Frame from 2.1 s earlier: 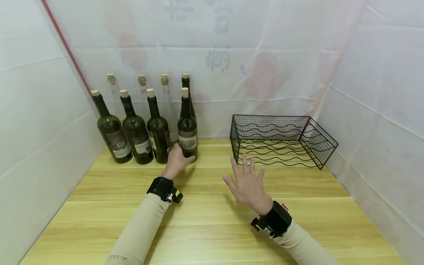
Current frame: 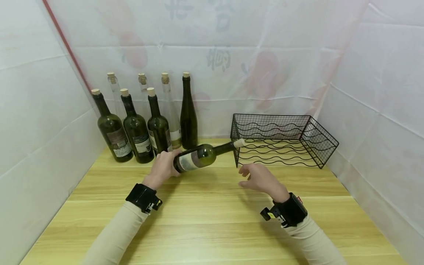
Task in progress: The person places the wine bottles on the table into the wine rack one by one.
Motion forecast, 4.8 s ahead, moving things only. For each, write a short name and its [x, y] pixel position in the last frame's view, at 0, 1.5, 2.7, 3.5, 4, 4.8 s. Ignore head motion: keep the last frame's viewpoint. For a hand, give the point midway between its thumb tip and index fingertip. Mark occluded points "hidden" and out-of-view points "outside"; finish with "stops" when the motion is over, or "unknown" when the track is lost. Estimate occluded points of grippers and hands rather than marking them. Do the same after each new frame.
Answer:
green wine bottle with cream and purple label: [200, 157] [201, 173] [206, 175] [213, 178] [213, 178] [220, 174]
left hand: [183, 164] [175, 168] [180, 167] [190, 172] [190, 173] [195, 169]
right hand: [242, 181] [237, 185] [238, 190] [246, 192] [246, 191] [251, 188]

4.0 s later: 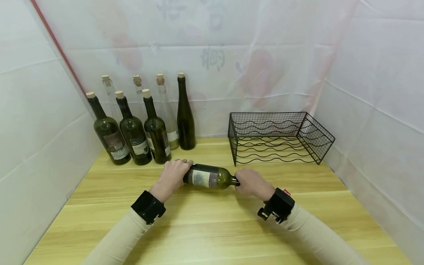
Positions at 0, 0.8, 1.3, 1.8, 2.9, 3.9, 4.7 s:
green wine bottle with cream and purple label: [211, 177] [218, 174] [227, 173] [240, 175] [272, 170] [278, 158] [290, 150]
left hand: [188, 173] [193, 169] [191, 169] [189, 174] [190, 177] [187, 179] [188, 184]
right hand: [244, 189] [249, 186] [262, 186] [278, 188] [314, 190] [313, 182] [320, 177]

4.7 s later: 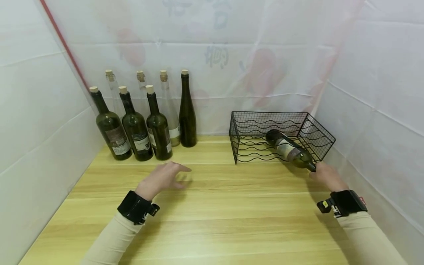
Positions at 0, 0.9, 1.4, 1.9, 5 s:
green wine bottle with cream and purple label: [291, 149] [298, 144] [303, 143] hidden hidden
left hand: [190, 181] [191, 189] [191, 189] [190, 190] [161, 154]
right hand: [320, 177] [323, 171] [327, 170] unknown

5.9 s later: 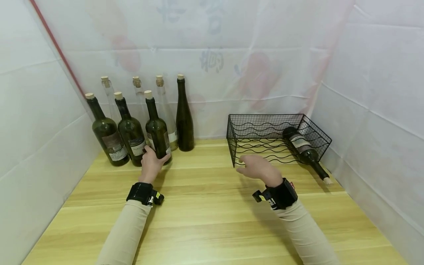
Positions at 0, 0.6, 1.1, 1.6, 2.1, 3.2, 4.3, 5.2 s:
green wine bottle with front and back labels: [158, 138] [161, 141] [164, 146] [171, 148] [185, 159] [195, 172] [201, 179] [214, 177]
left hand: [159, 151] [163, 154] [169, 160] [173, 165] [174, 166] [175, 177] [182, 186] [192, 178]
right hand: [241, 167] [240, 169] [240, 172] [241, 172] [239, 172] [235, 174] [233, 182] [247, 178]

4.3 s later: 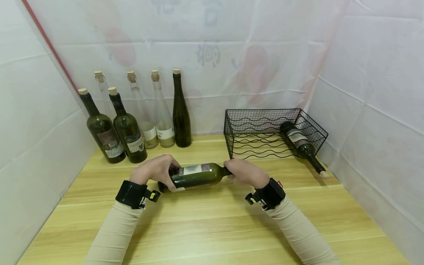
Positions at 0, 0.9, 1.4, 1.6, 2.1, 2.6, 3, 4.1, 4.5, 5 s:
green wine bottle with front and back labels: [199, 175] [212, 174] [233, 167] [241, 164] [256, 163] [266, 161] [268, 156] [268, 150] [270, 150] [276, 146]
left hand: [180, 183] [190, 174] [183, 169] [182, 169] stops
right hand: [231, 178] [245, 174] [265, 169] [273, 166] [289, 165] [302, 165] [304, 165] [297, 164] [302, 164] [306, 169]

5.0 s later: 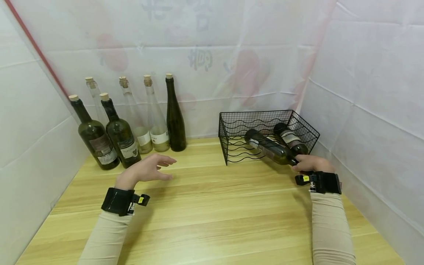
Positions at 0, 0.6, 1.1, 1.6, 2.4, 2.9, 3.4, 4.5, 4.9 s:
right hand: [299, 169] [298, 166] [296, 166] [292, 169] [291, 164] [291, 163] [291, 164] stops

